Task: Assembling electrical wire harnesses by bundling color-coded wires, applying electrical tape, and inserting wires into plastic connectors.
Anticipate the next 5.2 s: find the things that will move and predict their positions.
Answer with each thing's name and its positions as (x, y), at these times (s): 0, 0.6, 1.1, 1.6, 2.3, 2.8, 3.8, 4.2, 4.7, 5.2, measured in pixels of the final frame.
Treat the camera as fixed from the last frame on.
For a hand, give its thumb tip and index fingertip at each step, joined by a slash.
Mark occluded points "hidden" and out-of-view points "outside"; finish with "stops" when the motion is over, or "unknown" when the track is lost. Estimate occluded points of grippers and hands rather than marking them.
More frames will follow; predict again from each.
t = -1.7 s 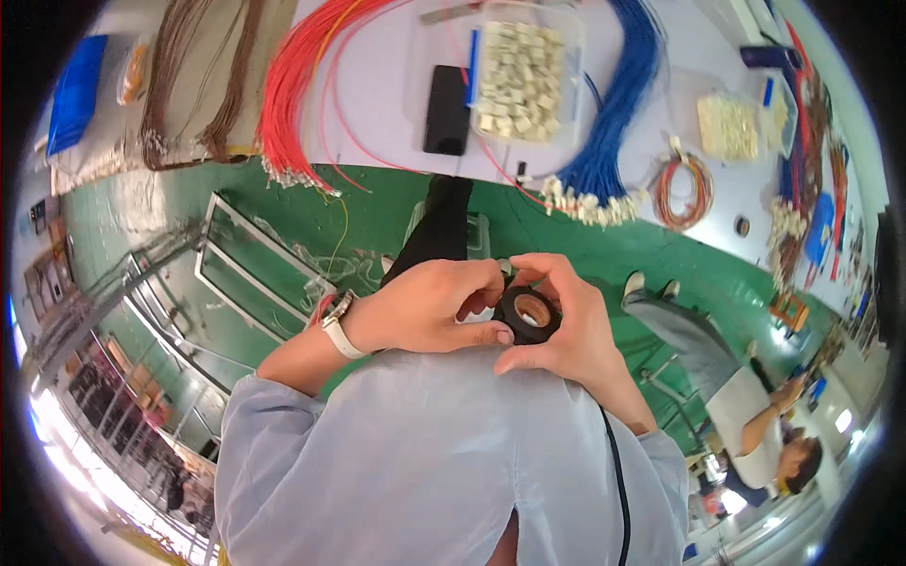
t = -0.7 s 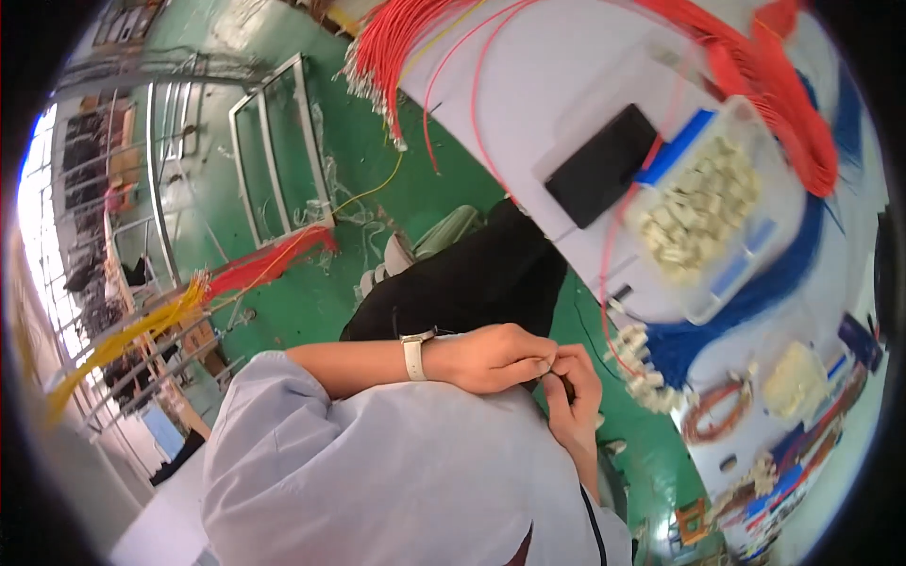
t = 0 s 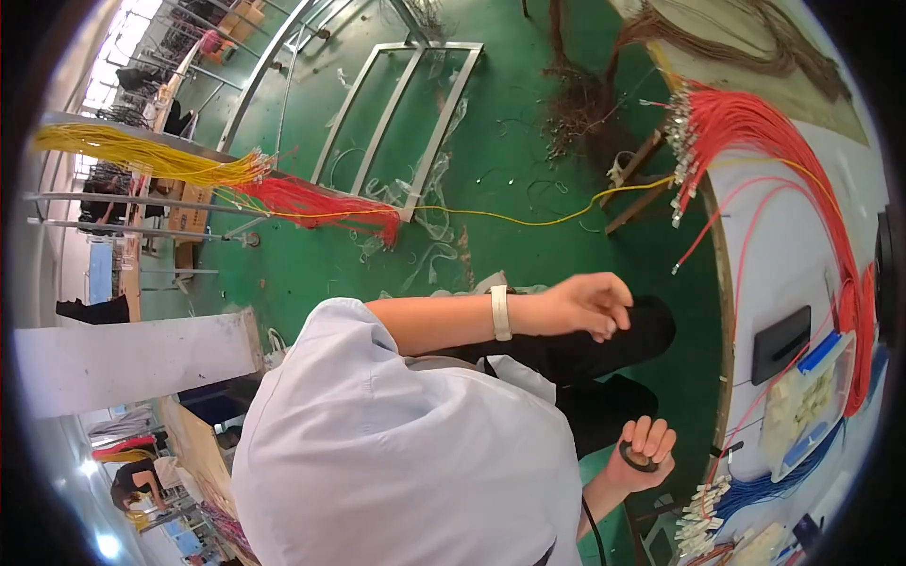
black electrical tape roll: (638, 458) (584, 422) (582, 417) (597, 459) (605, 434) (604, 442) (693, 461) (683, 484) (670, 512) (621, 490)
long yellow wire: (580, 211) (580, 211) (580, 211) (580, 211) (580, 211) (791, 137) (572, 388) (651, 440) (663, 421) (653, 364)
thin gray wire: hidden hidden hidden hidden hidden hidden hidden hidden (635, 287) (689, 364)
left hand: (620, 321)/(627, 311) (559, 269)/(530, 273) (578, 415)/(608, 394) (596, 420)/(618, 425) (636, 383)/(637, 378) (810, 176)/(809, 154) (571, 340)/(585, 342) (686, 460)/(702, 453) (653, 431)/(651, 436) (688, 420)/(666, 451)
right hand: (664, 450)/(653, 459) (590, 409)/(578, 415) (592, 410)/(583, 398) (605, 456)/(597, 449) (618, 432)/(614, 422) (618, 436)/(612, 432) (709, 446)/(696, 447) (617, 467)/(613, 462) (686, 513)/(678, 507) (631, 489)/(622, 484)

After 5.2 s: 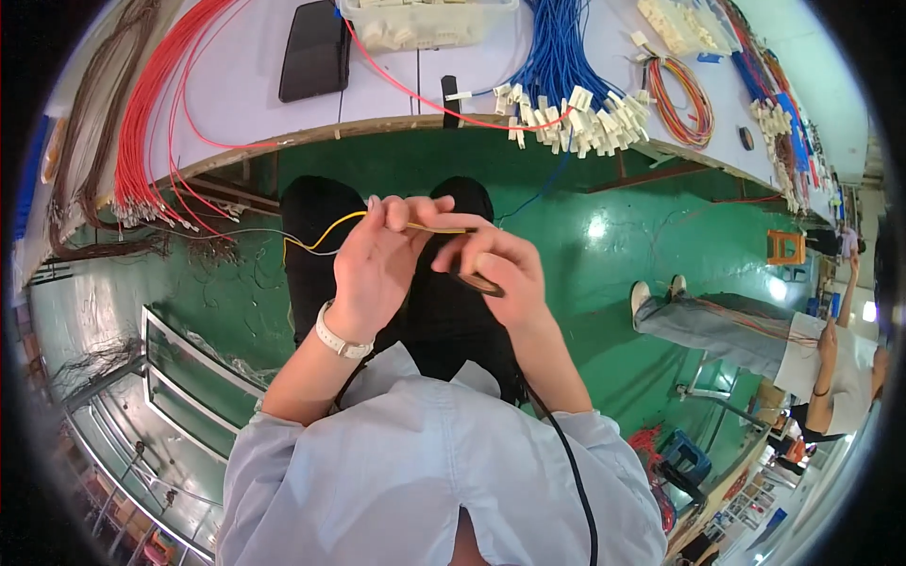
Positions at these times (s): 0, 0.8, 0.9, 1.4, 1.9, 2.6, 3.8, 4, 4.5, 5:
black electrical tape roll: (478, 277) (386, 239) (394, 234) (430, 241) (419, 327) (359, 312) (395, 310) (463, 294) (678, 238) (809, 199)
long yellow wire: (354, 215) (355, 195) (356, 184) (355, 200) (368, 246) (337, 273) (293, 239) (292, 233) (295, 226) (306, 185)
thin gray wire: (262, 232) (270, 212) (279, 201) (318, 203) (314, 238) (261, 247) (277, 229) (282, 218) (289, 217) (295, 198)
coiled multicolored wire harness: (681, 100) (681, 100) (681, 100) (681, 100) (681, 100) (681, 100) (681, 100) (681, 100) (678, 101) (761, 106)
left hand: (369, 193)/(406, 224) (340, 285)/(351, 293) (344, 277)/(357, 286) (357, 253)/(370, 268) (393, 316)/(393, 305) (328, 316)/(336, 332) (333, 238)/(344, 252) (327, 239)/(334, 253) (336, 241)/(343, 256) (345, 205)/(364, 214)
right hand: (480, 261)/(469, 276) (372, 209)/(380, 229) (375, 202)/(383, 222) (427, 201)/(407, 214) (400, 277)/(377, 323) (347, 302)/(333, 309) (388, 322)/(380, 304) (497, 252)/(492, 225) (648, 152)/(652, 145) (823, 189)/(795, 157)

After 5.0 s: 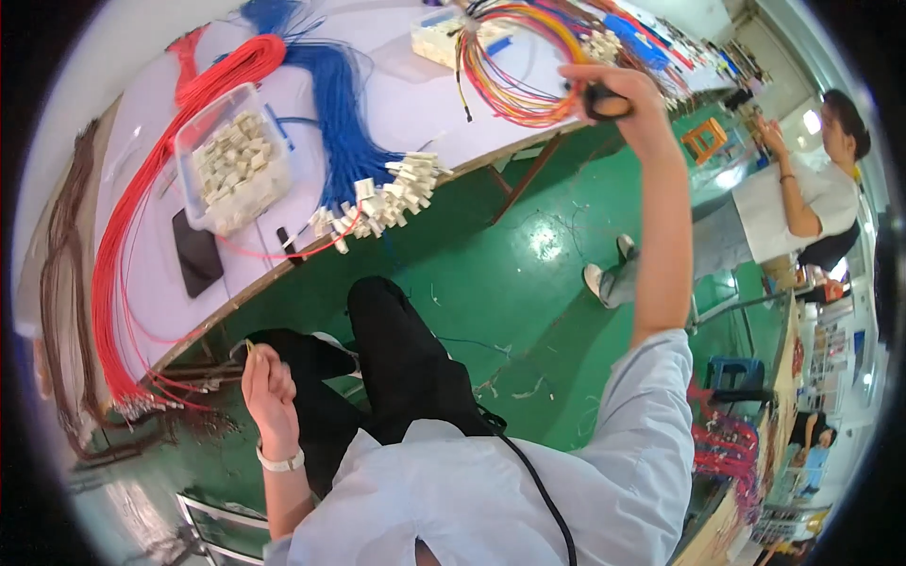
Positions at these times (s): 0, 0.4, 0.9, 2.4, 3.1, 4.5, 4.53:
black electrical tape roll: (606, 100) (554, 233) (497, 253) (501, 262) (511, 252) (541, 252) (541, 252)
long yellow wire: (248, 345) (232, 331) (235, 391) hidden hidden hidden hidden
thin gray wire: (226, 361) (217, 383) (209, 406) hidden hidden hidden hidden
coiled multicolored wire harness: (521, 64) (405, 215) (387, 199) (406, 229) (411, 224) stops
left hand: (259, 352)/(274, 353) (334, 299)/(320, 290) (302, 355)/(286, 353) (314, 267)/(335, 276) (319, 265)/(336, 280) (310, 284)/(316, 299) (309, 284)/(315, 300)
right hand: (609, 80)/(569, 79) (613, 199)/(500, 209) (557, 212)/(448, 233) (551, 224)/(460, 249) (560, 213)/(466, 233) (598, 222)/(499, 225) (597, 222)/(498, 225)

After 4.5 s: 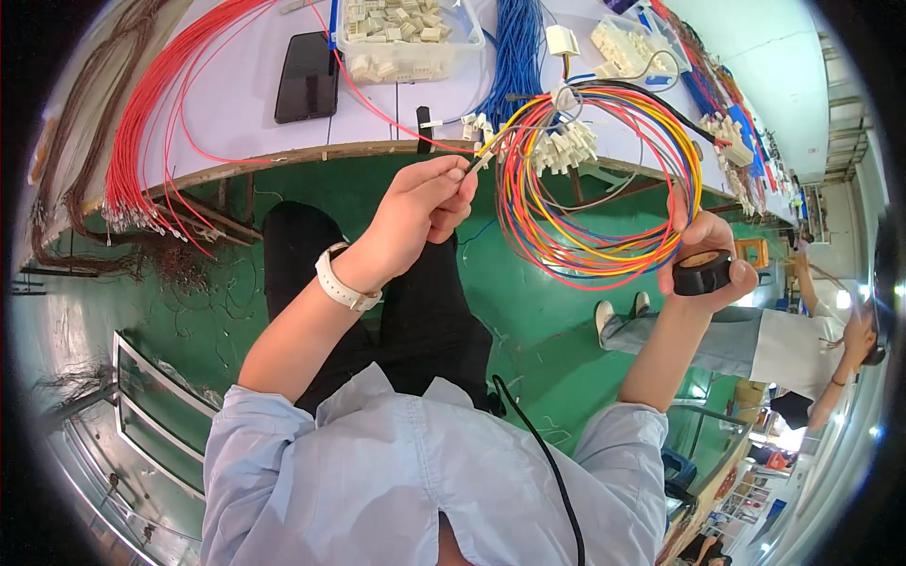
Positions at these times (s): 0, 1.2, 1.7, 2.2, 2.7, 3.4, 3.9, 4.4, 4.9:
black electrical tape roll: (702, 272) (709, 274) (712, 285) (696, 341) (694, 340) (694, 346) (660, 353) (591, 351) (539, 301)
coiled multicolored wire harness: (597, 187) (603, 185) (635, 193) (668, 255) (686, 260) (686, 268) (646, 288) (521, 297) (462, 233)
left hand: (463, 176)/(458, 196) (457, 180)/(456, 206) (469, 184)/(494, 157) (502, 87)/(511, 69) (575, 87)/(584, 71) (591, 118)/(602, 106) (570, 181)/(571, 173) (372, 181)/(376, 170) (342, 92)/(344, 88)
right hand: (749, 274)/(683, 232) (753, 279)/(696, 233) (751, 291)/(700, 244) (725, 350)/(690, 314) (717, 349)/(690, 317) (714, 356)/(697, 321) (683, 361)/(651, 327) (619, 356)/(561, 343) (583, 302)/(496, 293)

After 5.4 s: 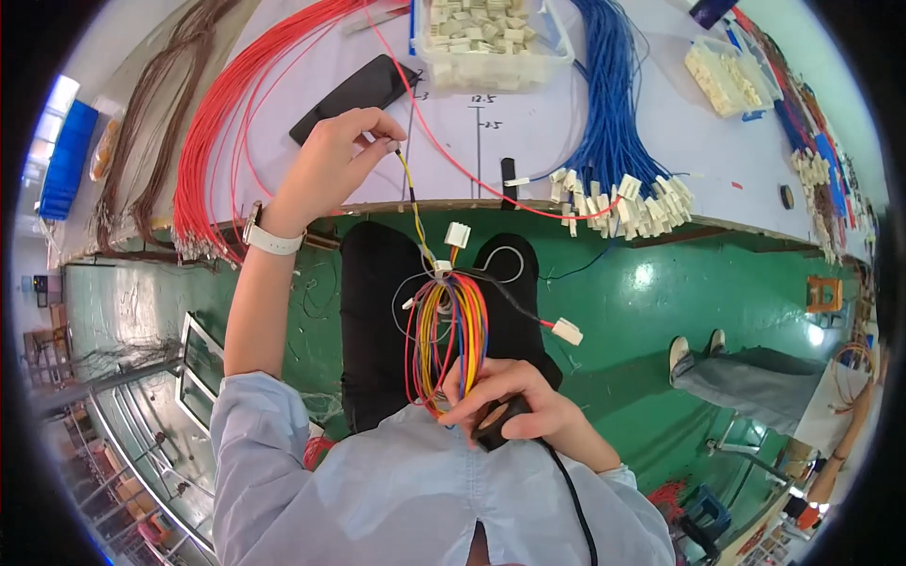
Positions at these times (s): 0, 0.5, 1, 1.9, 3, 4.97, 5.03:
black electrical tape roll: (498, 422) (576, 424) (558, 438) (610, 444) (614, 425) (791, 424) (816, 387)
coiled multicolored wire harness: (447, 344) (524, 337) (513, 354) (577, 365) (586, 350) (744, 347) (774, 310)
left hand: (392, 142)/(397, 134) (463, 112)/(468, 103) (473, 135)/(479, 128) (603, 158)/(606, 151) (565, 152)/(564, 147) (431, 292)/(434, 289) (407, 288)/(409, 283)
right hand: (515, 436)/(458, 417) (615, 435)/(534, 425) (591, 456)/(515, 442) (645, 459)/(581, 435) (639, 440)/(586, 417) (818, 428)/(790, 411) (839, 372)/(814, 361)

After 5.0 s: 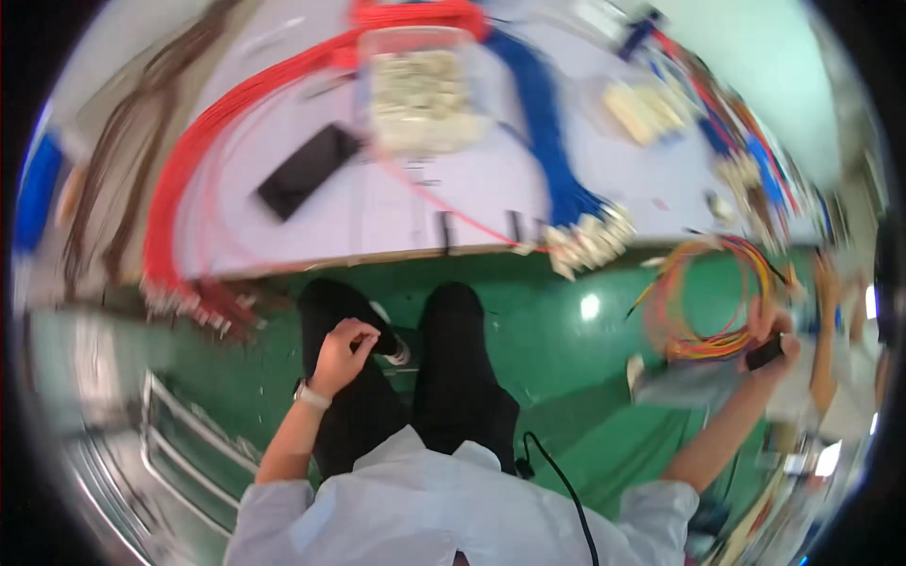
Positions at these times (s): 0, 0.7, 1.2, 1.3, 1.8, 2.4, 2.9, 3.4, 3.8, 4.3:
black electrical tape roll: (766, 350) (687, 373) (656, 379) (605, 385) (542, 372) (327, 378) (320, 397) (343, 393) (394, 410) (484, 354)
long yellow wire: hidden (226, 356) (226, 356) (226, 356) (210, 409) (153, 390) (197, 503) (314, 490) (432, 454) (556, 393)
thin gray wire: hidden (295, 311) (254, 277) (235, 292) (240, 258) (224, 321) (210, 318) (277, 287) (291, 292) (362, 215)
coiled multicolored wire harness: (708, 299) (672, 184) hidden hidden hidden (673, 199) stops
left hand: (369, 338)/(371, 334) (281, 344)/(283, 343) (287, 298)/(283, 301) (286, 303)/(281, 306) (259, 289)/(233, 284) (220, 350)/(226, 364) (202, 342)/(204, 344) (291, 352)/(304, 317) (304, 324)/(317, 357) (431, 390)/(433, 382)
right hand: (785, 330)/(758, 329) (663, 196)/(670, 193) (644, 358)/(641, 365) (610, 368)/(606, 373) (531, 356)/(529, 359) (322, 384)/(317, 374) (311, 404)/(307, 403) (336, 374)/(314, 381) (381, 397)/(369, 408) (491, 333)/(466, 340)

